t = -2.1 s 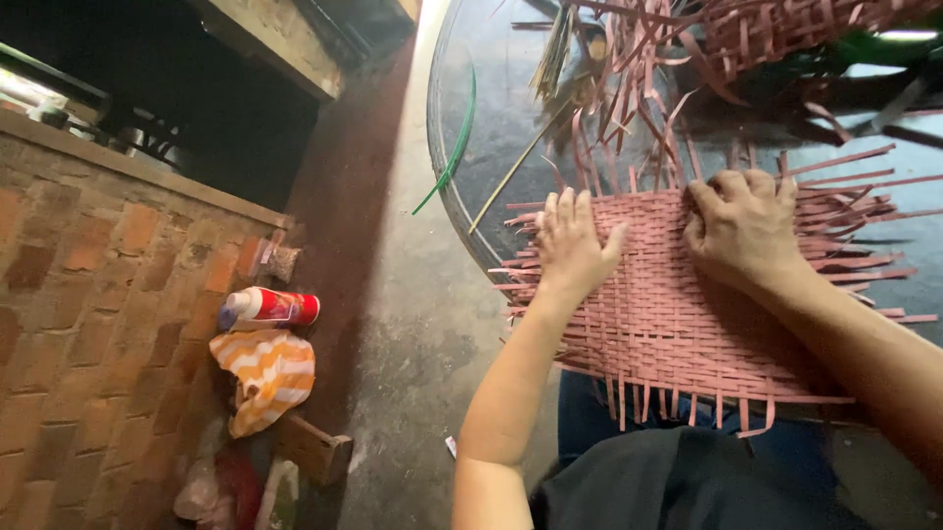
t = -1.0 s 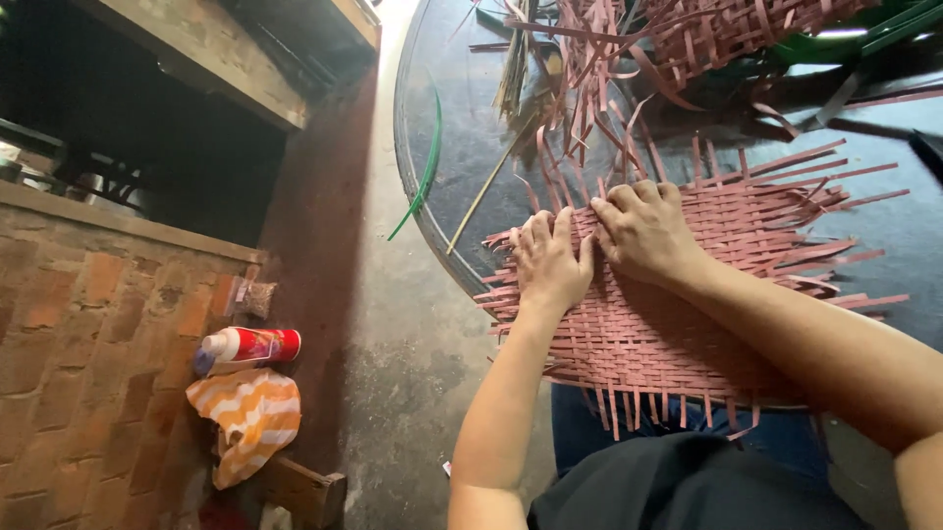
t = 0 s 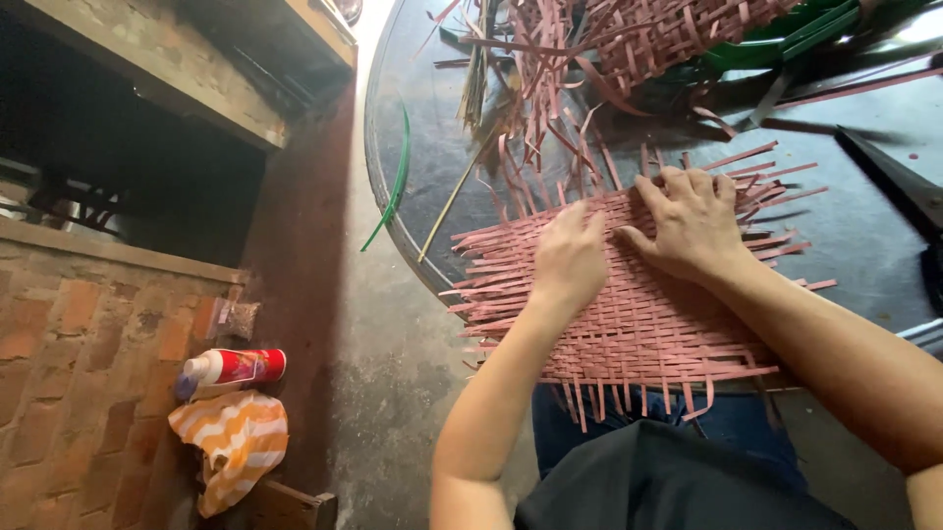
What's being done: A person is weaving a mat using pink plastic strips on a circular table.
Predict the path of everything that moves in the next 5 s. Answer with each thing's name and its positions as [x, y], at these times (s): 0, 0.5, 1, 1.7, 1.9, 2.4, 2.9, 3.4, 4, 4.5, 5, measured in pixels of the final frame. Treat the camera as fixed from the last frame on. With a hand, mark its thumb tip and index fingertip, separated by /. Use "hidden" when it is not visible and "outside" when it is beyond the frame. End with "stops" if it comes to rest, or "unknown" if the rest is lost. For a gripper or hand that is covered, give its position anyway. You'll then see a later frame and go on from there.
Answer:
pink plastic weaving strip: hidden hidden hidden [710, 183] [717, 183] [718, 191] [736, 188] [738, 185] [720, 189] [710, 198] [698, 194]
left hand: [600, 238]/[600, 215] [650, 224]/[637, 191] [659, 219]/[641, 190] [655, 228]/[654, 197] [674, 230]/[677, 189] [691, 237]/[686, 194] [687, 235]/[668, 200] [689, 228]/[685, 193] [690, 224]/[685, 195] [662, 221]/[661, 206] [661, 221]/[652, 203]
right hand: [625, 231]/[640, 181] [652, 223]/[647, 186] [651, 239]/[691, 170] [745, 164]/[756, 152] [754, 170]/[750, 168] [751, 180]/[749, 192] [803, 157]/[791, 161] [785, 168]/[776, 172] [732, 194]/[726, 181] [736, 213]/[706, 195] [695, 195]/[692, 193]

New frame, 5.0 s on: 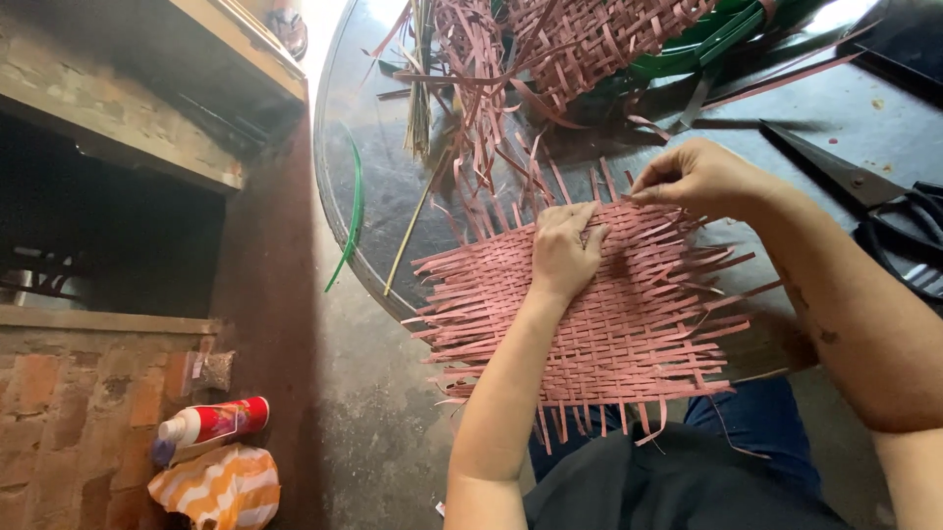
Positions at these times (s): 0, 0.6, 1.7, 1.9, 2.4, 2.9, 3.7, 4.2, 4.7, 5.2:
pink plastic weaving strip: [637, 199] [634, 202] [636, 200] [636, 199] [629, 200] [623, 206] [624, 204] [621, 206] stops
right hand: [634, 201]/[631, 198] [633, 206]/[631, 205] [637, 193]/[640, 200] [637, 195]/[641, 201] [634, 199]/[632, 200] [627, 202]/[628, 199] [627, 195]/[630, 197] [628, 192]/[628, 194] [622, 199]/[617, 202] [620, 205]/[613, 204]

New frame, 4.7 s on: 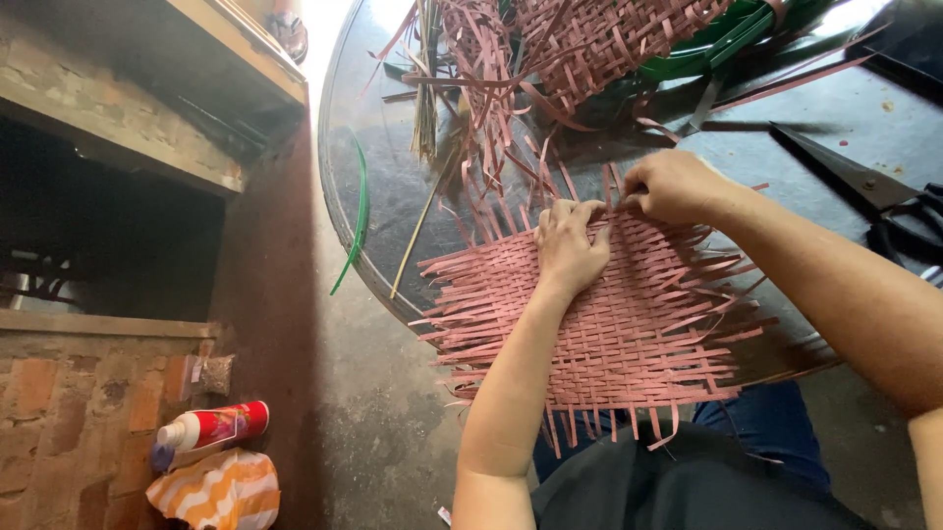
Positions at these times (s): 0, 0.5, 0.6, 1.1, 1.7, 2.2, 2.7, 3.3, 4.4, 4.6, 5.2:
left hand: [608, 233]/[602, 210] [600, 223]/[601, 215] [600, 224]/[602, 218] [600, 222]/[603, 217] [601, 223]/[598, 216] [606, 223]/[603, 220] [604, 222]/[598, 219] [596, 219]/[595, 218] [609, 222]/[604, 215] [598, 218]/[597, 216] [593, 218]/[596, 215]
right hand: [631, 201]/[626, 203] [629, 206]/[621, 205] [627, 205]/[621, 204] [653, 200]/[655, 200] [642, 204]/[652, 202] [641, 202]/[649, 198] [637, 205]/[651, 197] [634, 207]/[652, 199] [643, 204]/[652, 196] [649, 202]/[655, 198] [652, 204]/[654, 197]

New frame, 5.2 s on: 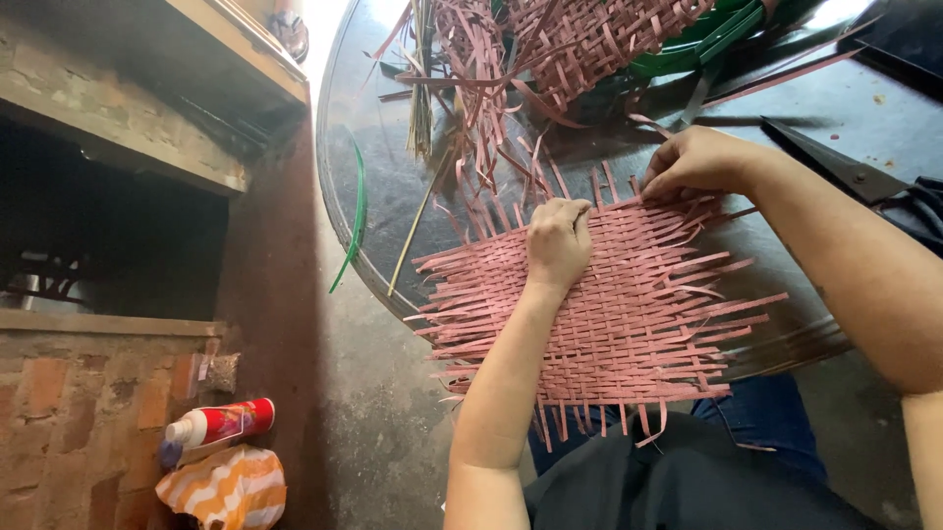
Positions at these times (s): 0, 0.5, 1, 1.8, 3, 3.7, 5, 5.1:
pink plastic weaving strip: [637, 202] [634, 206] [632, 207] [620, 209] [616, 211] [618, 210] [635, 208] [632, 207]
right hand: [644, 199]/[647, 192] [639, 205]/[641, 203] [632, 206]/[634, 206] [625, 206]/[625, 209] [615, 206]/[617, 212] [616, 209]/[618, 205] [640, 210]/[636, 203] [645, 209]/[635, 203]

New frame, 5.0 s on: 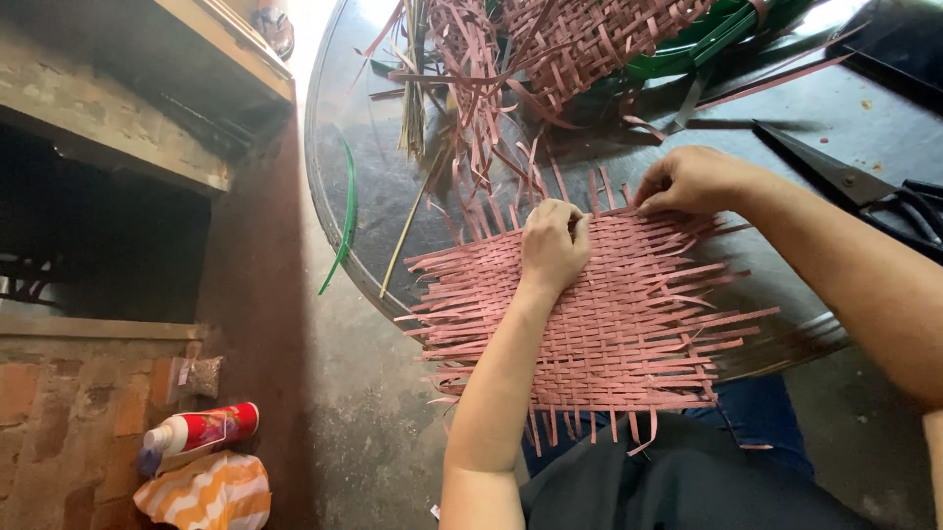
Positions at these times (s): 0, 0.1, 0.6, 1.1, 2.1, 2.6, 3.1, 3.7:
right hand: [638, 212]/[634, 205] [643, 211]/[633, 205] [643, 208]/[631, 202] [639, 208]/[633, 204] [617, 253]/[628, 208] [623, 217]/[634, 217] [633, 218]/[638, 225] [643, 215]/[628, 209]

